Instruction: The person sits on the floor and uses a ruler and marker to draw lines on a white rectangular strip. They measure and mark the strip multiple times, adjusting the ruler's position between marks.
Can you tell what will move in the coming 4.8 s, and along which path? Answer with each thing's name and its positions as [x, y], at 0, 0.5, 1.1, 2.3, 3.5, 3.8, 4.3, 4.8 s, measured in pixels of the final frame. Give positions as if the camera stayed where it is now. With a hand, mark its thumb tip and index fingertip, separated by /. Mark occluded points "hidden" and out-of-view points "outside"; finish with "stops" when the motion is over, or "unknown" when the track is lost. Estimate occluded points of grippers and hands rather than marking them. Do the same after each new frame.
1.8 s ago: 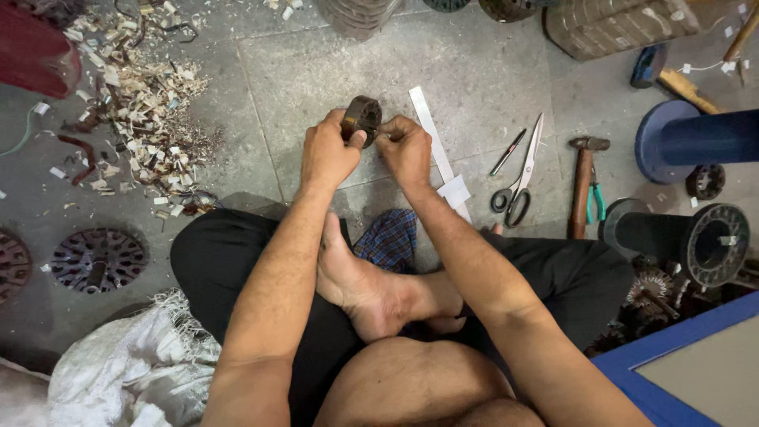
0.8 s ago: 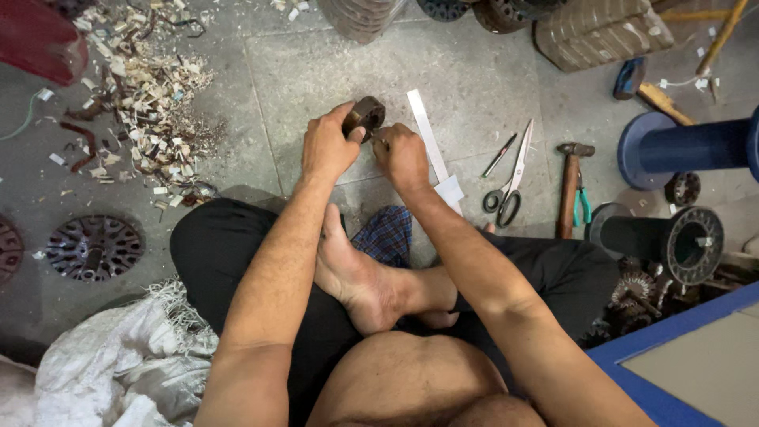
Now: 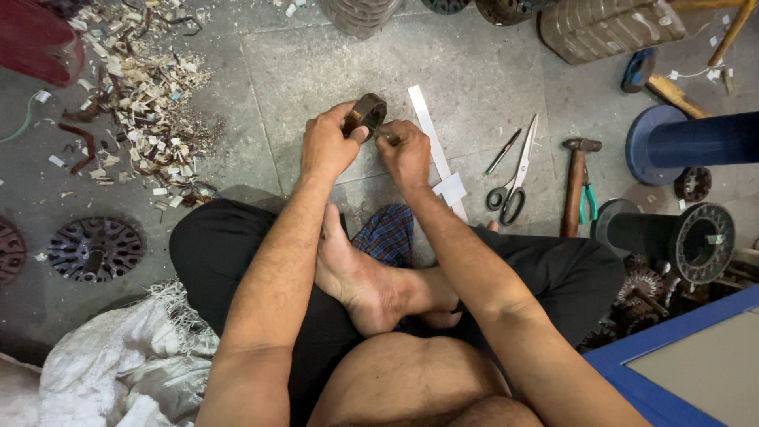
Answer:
left hand: [364, 130]/[355, 102] [363, 128]/[351, 99] [364, 129]/[353, 96] [368, 138]/[361, 107] [373, 148]/[365, 124] [360, 135]/[350, 122] [361, 139]/[350, 122] [352, 149]/[350, 119]

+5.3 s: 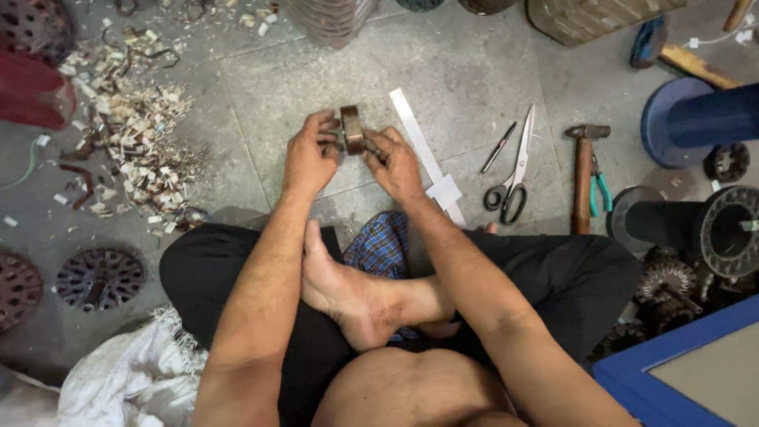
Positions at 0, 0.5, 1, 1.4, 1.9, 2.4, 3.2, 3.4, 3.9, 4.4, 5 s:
steel ruler: [428, 159] [428, 159] [428, 159] [428, 159] [428, 159] [428, 159] [428, 159] [428, 159] [428, 159] [448, 146] [481, 126]
black marker with green end: [499, 147] [499, 147] [499, 147] [499, 147] [499, 147] [499, 147] [499, 147] [508, 138] [485, 149] [474, 144] [501, 137]
notched white sheet: [444, 192] [444, 192] [444, 192] [444, 192] [444, 192] [444, 192] [444, 192] [463, 186] [448, 156] [437, 135] [464, 159]
small white paper square: hidden hidden hidden hidden [377, 139] [376, 149] [375, 167] stops
left hand: [331, 148]/[332, 115] [334, 145]/[335, 117] [352, 169]/[343, 105] [364, 160]/[344, 110] [361, 148]/[339, 127] [404, 176]/[401, 161] [452, 192]/[448, 174] [470, 203]/[466, 174] [444, 170]/[438, 160] [433, 152]/[423, 155] [452, 176]/[442, 170]
right hand: [365, 157]/[365, 133] [372, 148]/[368, 129] [366, 143]/[367, 131] [367, 146]/[369, 137] [387, 143]/[392, 143] [472, 188]/[471, 188] [516, 151]/[522, 144] [511, 150]/[525, 141] [487, 166]/[485, 157] [475, 166]/[474, 154] [499, 153]/[503, 132]

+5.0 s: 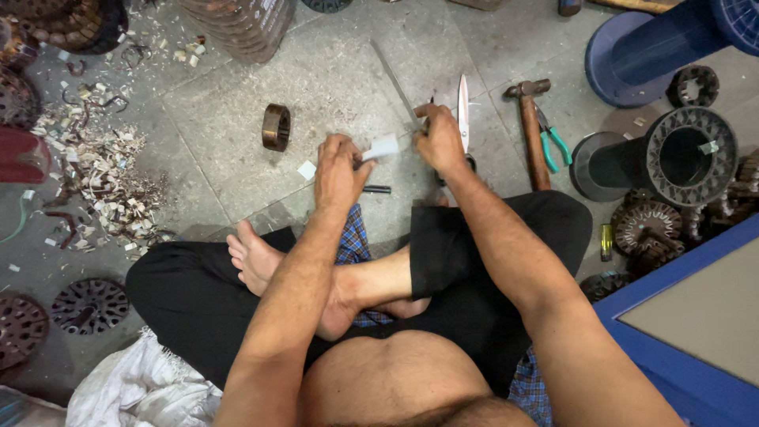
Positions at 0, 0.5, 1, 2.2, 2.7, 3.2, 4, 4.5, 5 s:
steel ruler: [409, 111] [381, 145] [407, 186] [434, 246] [434, 245] [445, 251] stops
black marker with green end: [429, 119] [411, 136] [450, 164] [460, 228] [461, 228] [468, 225] [439, 239] stops
left hand: [371, 166]/[357, 161] [324, 129]/[325, 126] [333, 194]/[324, 170] [338, 223]/[354, 238] [364, 233]/[351, 248] [335, 233]/[349, 237] [343, 236]/[360, 234] stops
right hand: [421, 135]/[420, 113] [396, 154]/[392, 143] [435, 195]/[426, 178] [442, 258]/[441, 240] [440, 259]/[441, 240] [465, 263]/[472, 208] [398, 253]/[404, 241] [395, 247]/[401, 235] [392, 250]/[397, 239]

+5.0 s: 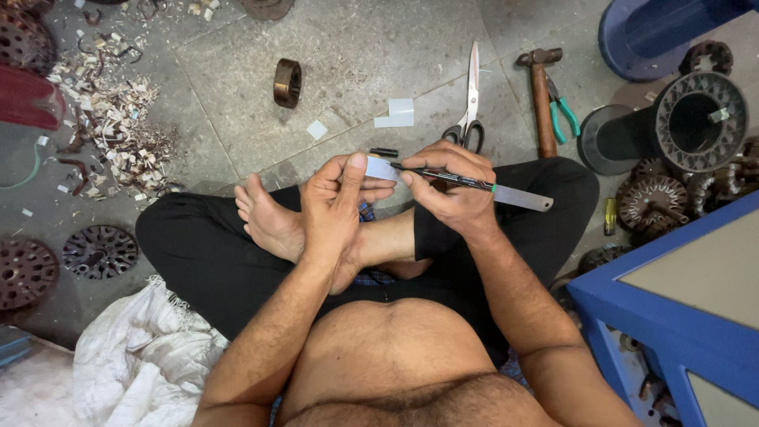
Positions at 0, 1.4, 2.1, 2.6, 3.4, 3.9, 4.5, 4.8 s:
steel ruler: [457, 185] [456, 185] [455, 185] [455, 186] [457, 186] [448, 178] [485, 128] [497, 100]
black marker with green end: [446, 176] [442, 175] [442, 175] [441, 177] [444, 174] [458, 171] [495, 133] [502, 102]
left hand: [358, 158]/[374, 165] [359, 159]/[375, 164] [359, 160]/[375, 166] [359, 160]/[375, 166] [362, 161]/[378, 168] [346, 155]/[362, 161] [366, 142]/[364, 136] [408, 142]/[399, 121]
right hand: [405, 173]/[410, 161] [403, 170]/[409, 160] [403, 170]/[408, 158] [403, 174]/[407, 161] [405, 171]/[410, 159] [424, 165]/[424, 146] [464, 140]/[471, 113] [475, 108]/[489, 86]

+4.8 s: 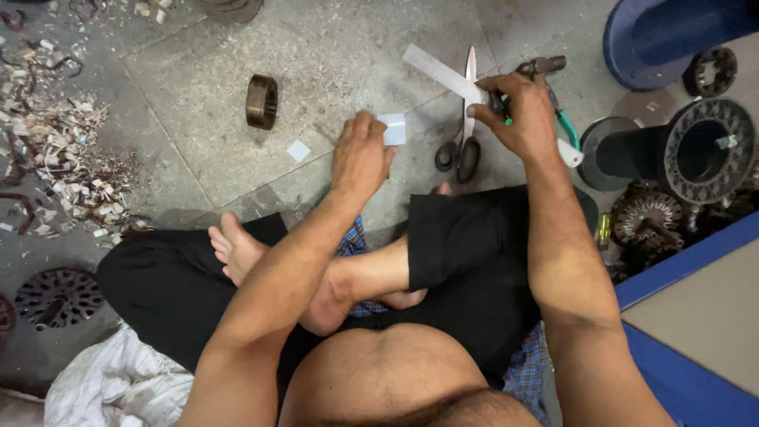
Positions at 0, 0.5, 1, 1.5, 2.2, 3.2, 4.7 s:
steel ruler: [492, 104] [486, 107] [483, 112] [472, 116] [433, 123] [464, 117] [434, 135]
black marker with green end: [498, 107] [492, 107] [486, 112] [475, 117] [437, 125] [471, 122] [442, 146]
notched white sheet: [390, 129] [387, 106] [374, 109] [371, 84] [379, 71] stops
left hand: [395, 150]/[384, 128] [387, 118]/[373, 102] [364, 123]/[370, 107] [364, 107]/[354, 89] [362, 147]/[353, 125] [419, 154]/[394, 108] [399, 153]/[384, 119]
right hand: [467, 114]/[483, 88] [463, 113]/[477, 89] [460, 116]/[472, 94] [450, 123]/[459, 101] [419, 133]/[419, 111] [447, 125]/[453, 105] [426, 149]/[429, 133]

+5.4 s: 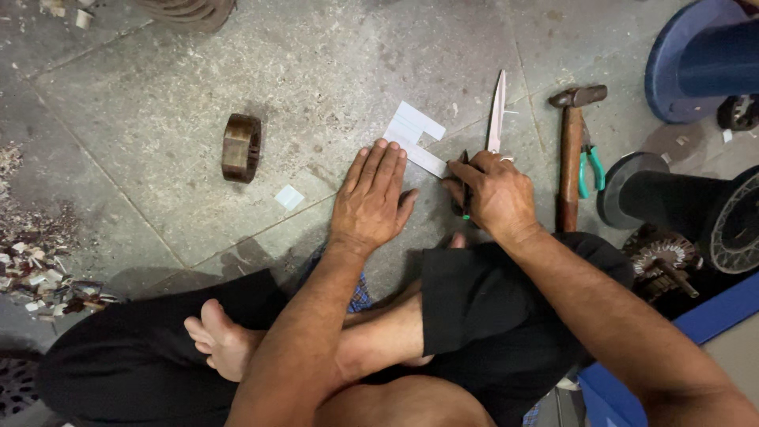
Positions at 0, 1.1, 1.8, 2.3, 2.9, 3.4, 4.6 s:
steel ruler: [460, 177] [457, 178] [457, 177] [458, 177] [458, 178] [467, 178] [474, 160]
black marker with green end: [466, 186] [454, 142] [450, 143] [451, 144] [458, 141] [463, 180] [465, 165]
left hand: [414, 191]/[401, 153] [412, 189]/[401, 152] [411, 190]/[399, 154] [410, 190]/[399, 153] [411, 188]/[400, 153] [416, 184]/[405, 150] [411, 170]/[399, 138]
right hand: [447, 185]/[452, 167] [426, 146]/[426, 137] [423, 148]/[421, 137] [425, 147]/[422, 136] [429, 143]/[427, 132] [460, 185]/[451, 159] [468, 166]/[449, 146]

